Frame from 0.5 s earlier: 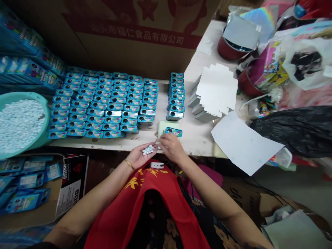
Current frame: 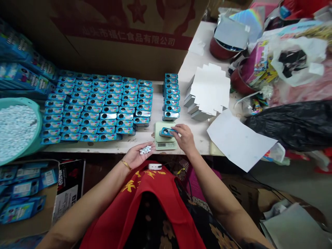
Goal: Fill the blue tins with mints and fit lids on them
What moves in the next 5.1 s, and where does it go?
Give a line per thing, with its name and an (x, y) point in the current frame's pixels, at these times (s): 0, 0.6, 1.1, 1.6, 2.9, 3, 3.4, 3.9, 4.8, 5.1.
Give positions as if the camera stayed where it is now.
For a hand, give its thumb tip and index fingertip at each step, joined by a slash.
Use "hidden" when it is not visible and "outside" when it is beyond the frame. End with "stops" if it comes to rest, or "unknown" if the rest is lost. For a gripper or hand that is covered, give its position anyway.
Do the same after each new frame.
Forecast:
blue mint tin: (168, 132) (169, 132) (158, 135) (125, 137) stops
blue mint tin: (171, 116) (171, 116) (171, 116) (171, 116) (171, 116) (171, 116) (167, 132) stops
handful of white mints: (145, 149) (129, 155) (121, 160) (121, 155) (133, 154) (133, 153) (137, 150) (142, 147) (147, 159) (149, 154)
left hand: (147, 146)/(151, 142) (131, 151)/(134, 147) (122, 155)/(126, 150) (122, 150)/(124, 145) (134, 149)/(137, 145) (134, 148)/(138, 145) (137, 145)/(141, 143) (143, 142)/(147, 140) (151, 154)/(153, 152) (153, 148)/(156, 147)
right hand: (173, 132)/(171, 128) (174, 138)/(177, 126) (161, 139)/(159, 132) (136, 139)/(134, 132) (180, 137)/(180, 132) (179, 138)/(180, 131) (174, 137)/(176, 128) (170, 141)/(171, 130) (154, 158)/(151, 156) (154, 157)/(151, 155)

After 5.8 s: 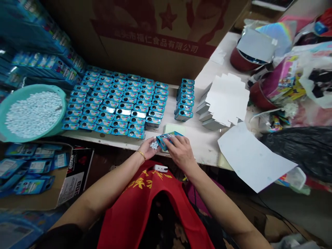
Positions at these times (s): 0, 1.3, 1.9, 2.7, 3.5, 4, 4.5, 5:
blue mint tin: (167, 141) (178, 135) stops
handful of white mints: (154, 145) (148, 158) (146, 161) (157, 145) (163, 139) (152, 160) (151, 164) (152, 157)
left hand: (155, 138)/(158, 138) (152, 153)/(154, 153) (150, 156)/(152, 156) (158, 142)/(163, 140) (165, 135)/(169, 134) (156, 156)/(162, 151) (156, 165)/(162, 158) (156, 156)/(162, 151)
right hand: (169, 146)/(163, 138) (154, 161)/(151, 158) (152, 164)/(151, 163) (176, 147)/(175, 140) (175, 136)/(172, 135) (158, 160)/(156, 157) (157, 164)/(155, 162) (176, 139)/(174, 136)

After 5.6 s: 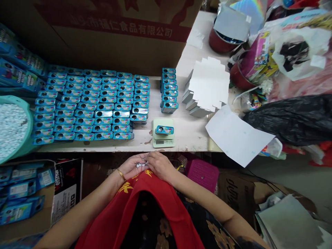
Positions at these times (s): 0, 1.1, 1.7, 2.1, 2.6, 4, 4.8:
blue mint tin: (164, 130) (164, 130) (164, 130) (164, 130) (161, 130) (138, 125) (138, 125)
blue mint tin: (169, 105) (169, 105) (169, 105) (169, 105) (169, 105) (167, 106) (167, 129)
handful of white mints: (141, 165) (144, 157) (127, 160) (123, 161) (119, 162) (126, 160) (134, 159)
left hand: (146, 163)/(153, 154) (147, 158)/(155, 148) (130, 157)/(134, 148) (126, 158)/(129, 150) (122, 159)/(125, 151) (129, 155)/(132, 151) (137, 151)/(140, 151)
right hand: (147, 163)/(145, 161) (157, 147)/(155, 148) (176, 135)/(177, 125) (173, 135)/(172, 129) (165, 134)/(164, 125) (170, 111)/(169, 113) (139, 158)/(136, 153)

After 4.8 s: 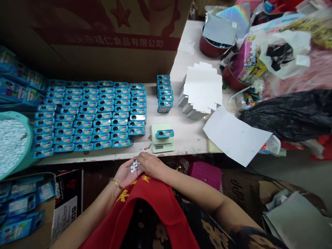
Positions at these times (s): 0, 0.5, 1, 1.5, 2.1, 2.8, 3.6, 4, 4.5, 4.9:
blue mint tin: (165, 133) (165, 133) (165, 134) (155, 142) (148, 138) (157, 137) (162, 136) (162, 136) (161, 136) (136, 138)
handful of white mints: (134, 166) (136, 167) (138, 160) (143, 147) (133, 151) (125, 160) (124, 163) (129, 163) (125, 163) (123, 163)
left hand: (136, 158)/(140, 158) (141, 159)/(143, 158) (140, 153)/(144, 151) (144, 139)/(147, 139) (134, 145)/(137, 144) (127, 153)/(129, 150) (125, 158)/(128, 153) (133, 156)/(136, 152) (153, 135)/(155, 132) (125, 155)/(128, 152)
right hand: (139, 165)/(135, 161) (142, 167)/(138, 164) (171, 138)/(172, 128) (163, 145)/(158, 137) (153, 141)/(152, 135) (159, 140)/(160, 134) (177, 134)/(180, 125) (167, 139)/(169, 128) (165, 141)/(163, 131) (141, 145)/(137, 136)

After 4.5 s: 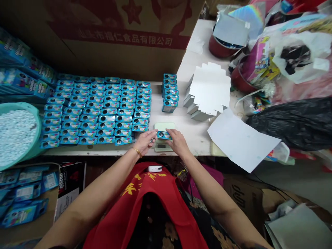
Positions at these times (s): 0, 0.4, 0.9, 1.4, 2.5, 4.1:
blue mint tin: (164, 135) (139, 136) stops
blue mint tin: (170, 104) (170, 104) (168, 105) (168, 105) (167, 134) (161, 136)
left hand: (156, 133)/(158, 131) (128, 151)/(130, 148) (125, 153)/(128, 151) (130, 154)/(132, 152) (130, 155)/(133, 151) unknown
right hand: (168, 140)/(167, 130) (144, 142)/(141, 133) (171, 106)/(168, 102) (165, 105)/(160, 103) (184, 136)/(181, 133) (159, 151)/(149, 147)

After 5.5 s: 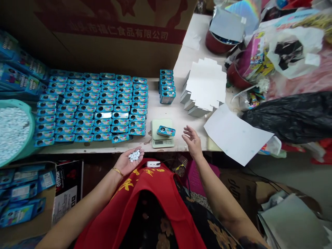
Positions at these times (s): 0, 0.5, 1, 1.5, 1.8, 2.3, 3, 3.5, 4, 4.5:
blue mint tin: (166, 131) (166, 131) (167, 131) (158, 138) (160, 138) (165, 130) (165, 129) (165, 129) (163, 129) (135, 138)
handful of white mints: (134, 156) (133, 155) (140, 151) (148, 140) (147, 141) (139, 150) (136, 161) (136, 161) (132, 159) (124, 157)
left hand: (136, 150)/(140, 147) (134, 150)/(138, 146) (141, 146)/(145, 143) (147, 132)/(151, 132) (148, 133)/(150, 133) (140, 144)/(143, 143) (140, 155)/(142, 154) (141, 154)/(143, 153) (134, 152)/(136, 153) (125, 151)/(127, 150)
right hand: (184, 136)/(188, 126) (181, 138)/(186, 128) (171, 137)/(173, 128) (167, 142)/(162, 133) (167, 142)/(164, 133) (166, 134)/(169, 125) (142, 162)/(140, 160) (142, 164)/(139, 161) (167, 135)/(165, 126) (138, 143)/(135, 136)

